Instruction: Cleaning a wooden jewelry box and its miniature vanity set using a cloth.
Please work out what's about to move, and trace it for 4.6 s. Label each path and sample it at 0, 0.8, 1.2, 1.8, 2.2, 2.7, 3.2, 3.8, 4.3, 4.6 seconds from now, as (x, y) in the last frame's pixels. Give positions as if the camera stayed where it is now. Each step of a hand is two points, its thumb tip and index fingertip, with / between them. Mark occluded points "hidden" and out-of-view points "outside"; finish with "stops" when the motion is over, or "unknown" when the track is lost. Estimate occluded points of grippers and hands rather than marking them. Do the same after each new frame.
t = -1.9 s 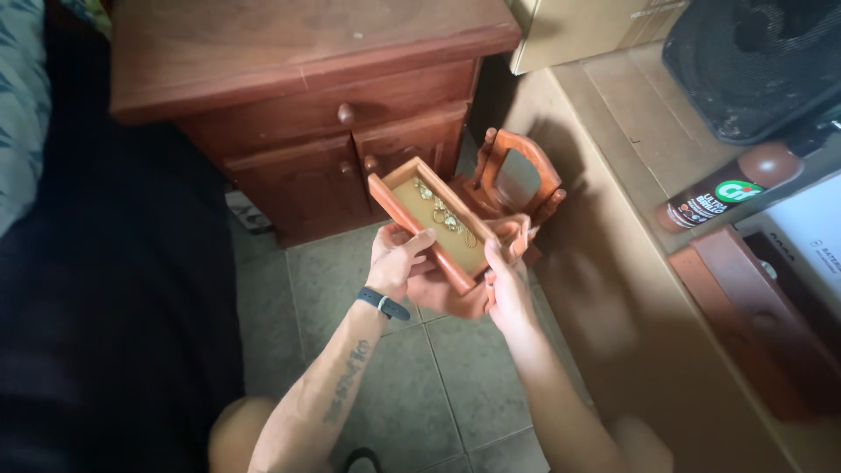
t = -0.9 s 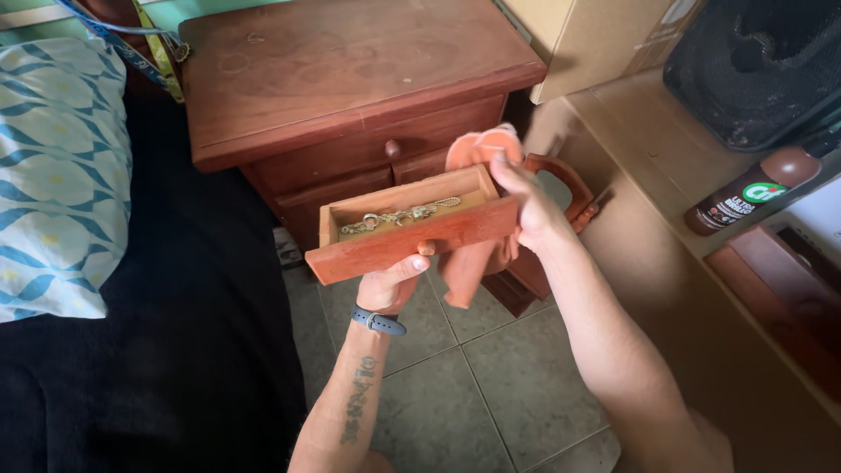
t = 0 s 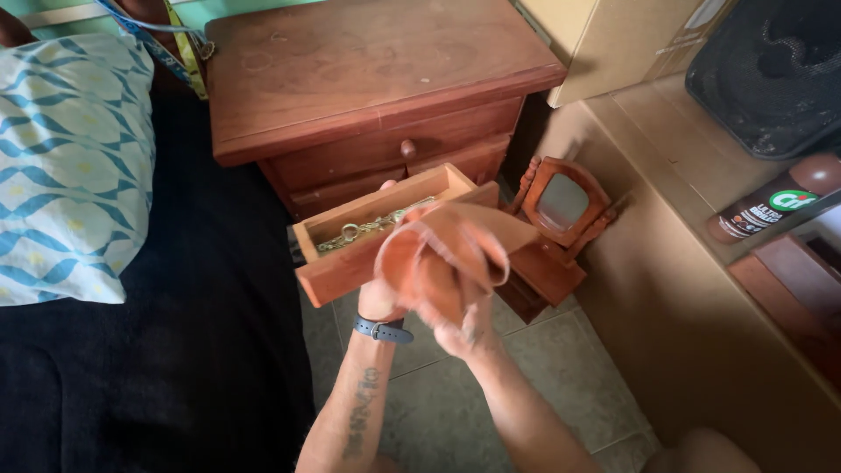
small wooden jewelry drawer: (374, 239) (382, 243) (382, 243) (384, 241) (391, 245) (393, 245) (383, 240) stops
orange cleaning cloth: (449, 256) (472, 228) (536, 211) (550, 233) (490, 209) (474, 209) (420, 244) (469, 209) (415, 230) (420, 237)
left hand: (418, 269)/(413, 206) (415, 263)/(402, 213) (407, 265)/(381, 205) (402, 263)/(387, 212) (416, 266)/(396, 213) (420, 267)/(411, 238) (390, 274)/(413, 263) (413, 260)/(400, 226) (402, 261)/(415, 251) (399, 256)/(410, 235)
right hand: (422, 286)/(438, 245) (434, 248)/(459, 213) (525, 224)/(527, 210) (527, 231)/(550, 216) (482, 226)/(506, 203) (474, 226)/(483, 187) (425, 260)/(410, 236) (475, 225)/(476, 195) (425, 249)/(417, 220) (434, 251)/(424, 226)

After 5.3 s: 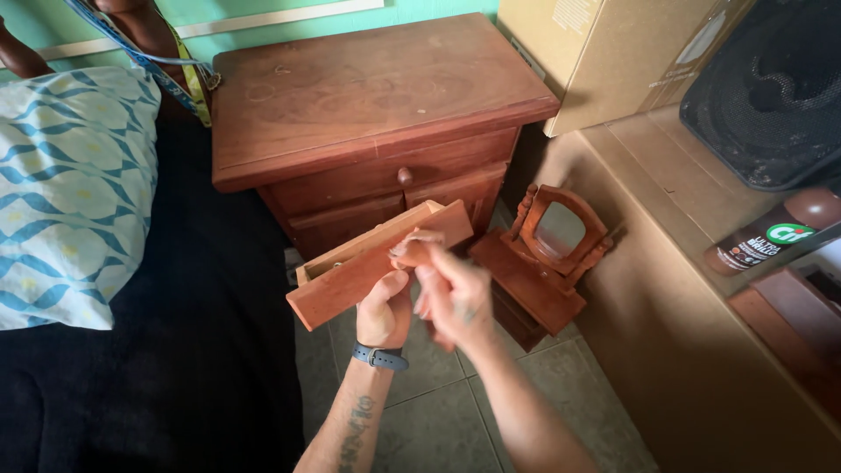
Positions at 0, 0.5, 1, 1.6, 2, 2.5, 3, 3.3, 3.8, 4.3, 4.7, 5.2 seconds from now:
small wooden jewelry drawer: (376, 261) (382, 260) (377, 259) (398, 250) (423, 264) (468, 253) (429, 244) (426, 243) (416, 233) (413, 223) (410, 232) (427, 235)
orange cleaning cloth: (415, 252) (461, 240) (411, 265) (472, 288) (487, 280) (529, 259) (518, 220) (416, 288) (411, 289) (403, 248) (422, 253) (475, 220)
left hand: (400, 278)/(394, 246) (408, 281)/(398, 251) (393, 282)/(411, 251) (417, 282)/(415, 256) (463, 296)/(462, 272) (413, 295)/(419, 253) (381, 279)/(384, 236) (373, 281)/(383, 241) (359, 280)/(375, 238) (364, 272)/(366, 231) (364, 276)/(367, 231) (378, 280)/(376, 231)
right hand: (423, 265)/(414, 243) (466, 231)/(454, 210) (417, 280)/(407, 257) (506, 218)/(490, 223) (502, 207)/(498, 188) (538, 182)/(532, 178) (530, 226)/(515, 219) (434, 295)/(418, 278) (418, 303)/(400, 290) (419, 258)/(405, 230) (429, 274)/(412, 258) (462, 233)/(472, 212)

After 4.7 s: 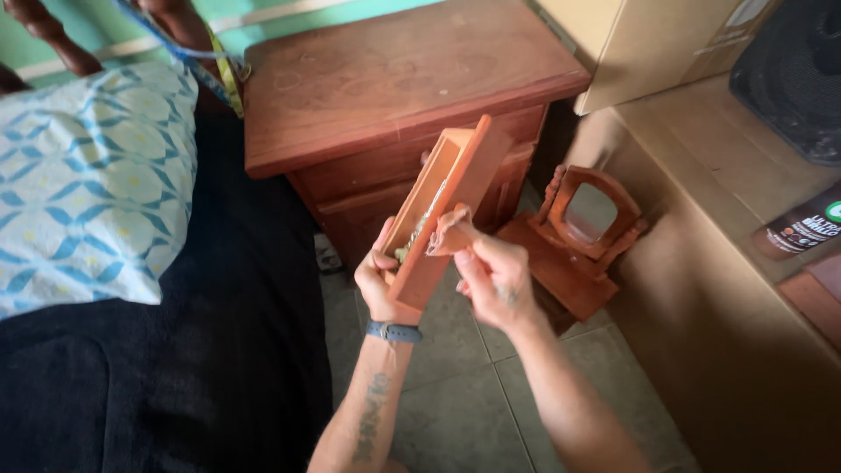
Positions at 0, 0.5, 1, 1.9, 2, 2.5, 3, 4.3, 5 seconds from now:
small wooden jewelry drawer: (439, 214) (456, 216) (472, 216) (461, 216) (463, 215) (464, 196) (456, 182) (493, 200) (492, 202)
orange cleaning cloth: (451, 233) (504, 200) (529, 200) (496, 194) (494, 198) (466, 218) (410, 261) (537, 171) (541, 174)
left hand: (392, 256)/(396, 213) (406, 259)/(405, 212) (420, 261)/(413, 214) (445, 269)/(431, 275) (436, 262)/(429, 267) (371, 243)/(399, 250) (368, 240)/(391, 250) (409, 245)/(423, 251) (406, 242)/(427, 247)
right hand: (457, 253)/(440, 237) (491, 213)/(501, 192) (502, 217)/(523, 191) (490, 215)/(497, 204) (489, 223)/(494, 200) (470, 241)/(464, 213) (433, 268)/(413, 246) (560, 186)/(550, 165) (554, 190)/(551, 150)

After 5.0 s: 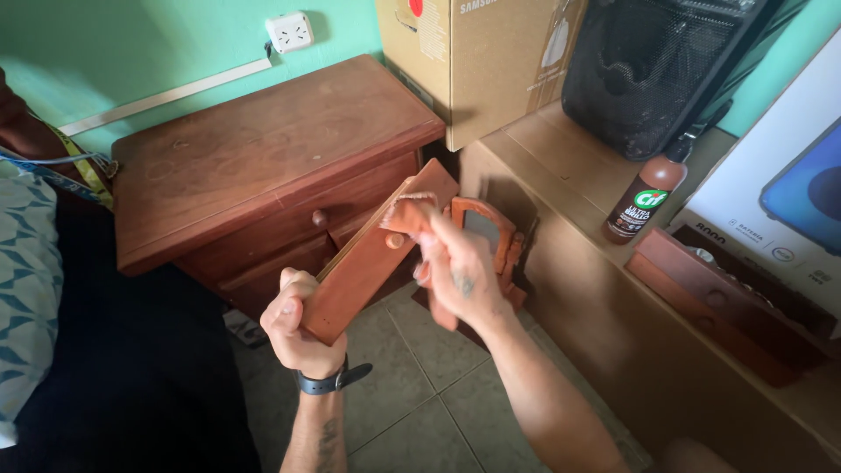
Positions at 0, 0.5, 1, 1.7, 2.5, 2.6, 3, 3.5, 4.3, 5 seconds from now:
small wooden jewelry drawer: (376, 250) (394, 240) (387, 240) (376, 237) (374, 234) (366, 241) (375, 232) (379, 239) (383, 254) (403, 254)
orange cleaning cloth: (410, 218) (363, 316) (358, 311) (357, 326) (362, 315) (397, 264) (374, 309) (397, 267) (457, 215) (485, 225)
left hand: (296, 305)/(324, 304) (296, 295)/(338, 303) (297, 297)/(336, 301) (299, 297)/(328, 307) (317, 300)/(338, 307) (327, 301)/(347, 307) (316, 307)/(340, 316) (285, 299)/(315, 315) (283, 314)/(305, 322) (306, 310)/(321, 316)
right hand: (424, 230)/(415, 197) (386, 314)/(369, 295) (366, 331)/(348, 315) (373, 321)/(353, 298) (364, 347)/(345, 301) (388, 295)/(371, 260) (381, 344)/(360, 312) (387, 301)/(380, 305) (456, 247)/(448, 213) (476, 230)/(465, 199)

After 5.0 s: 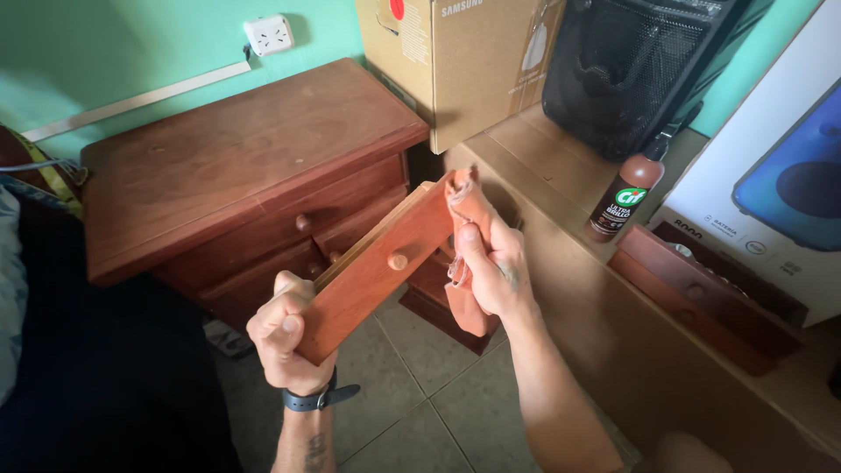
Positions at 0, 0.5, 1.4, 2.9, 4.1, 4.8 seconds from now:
small wooden jewelry drawer: (386, 261) (382, 261) (360, 276) (349, 284) (360, 276) (346, 243)
orange cleaning cloth: (467, 230) (490, 254) (426, 427) (412, 448) (422, 415) (332, 307)
left hand: (290, 323)/(305, 329) (292, 315)/(304, 325) (241, 310)/(296, 318) (219, 321)/(287, 322) (258, 310)/(302, 314) (293, 305)/(328, 310)
right hand: (457, 235)/(446, 205) (496, 225)/(492, 204) (398, 392)/(404, 408) (392, 405)/(404, 427) (427, 382)/(430, 369) (334, 329)/(333, 309)

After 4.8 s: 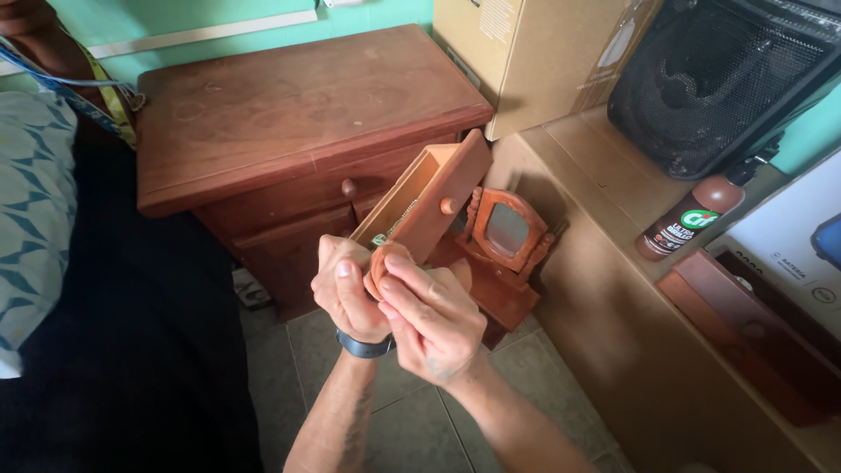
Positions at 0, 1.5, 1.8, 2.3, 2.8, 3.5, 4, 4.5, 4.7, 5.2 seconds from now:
small wooden jewelry drawer: (423, 205) (804, 362) (796, 324) (798, 320) (788, 315) (806, 324) stops
orange cleaning cloth: (392, 268) outside outside outside outside (703, 470) (471, 411) (472, 401) (477, 402) (471, 390)
left hand: (352, 259)/(381, 269) (709, 320)/(713, 306) (721, 264)/(728, 258) (721, 257)/(739, 248) (710, 267)/(727, 224) (630, 296)/(637, 264) (450, 407)/(449, 366) (466, 386)/(462, 376) (473, 385)/(469, 380) (451, 359)/(462, 359)
right hand: (389, 290)/(393, 270) outside outside outside outside (688, 445)/(694, 426) (471, 375)/(472, 369) (474, 395)/(469, 368) stops

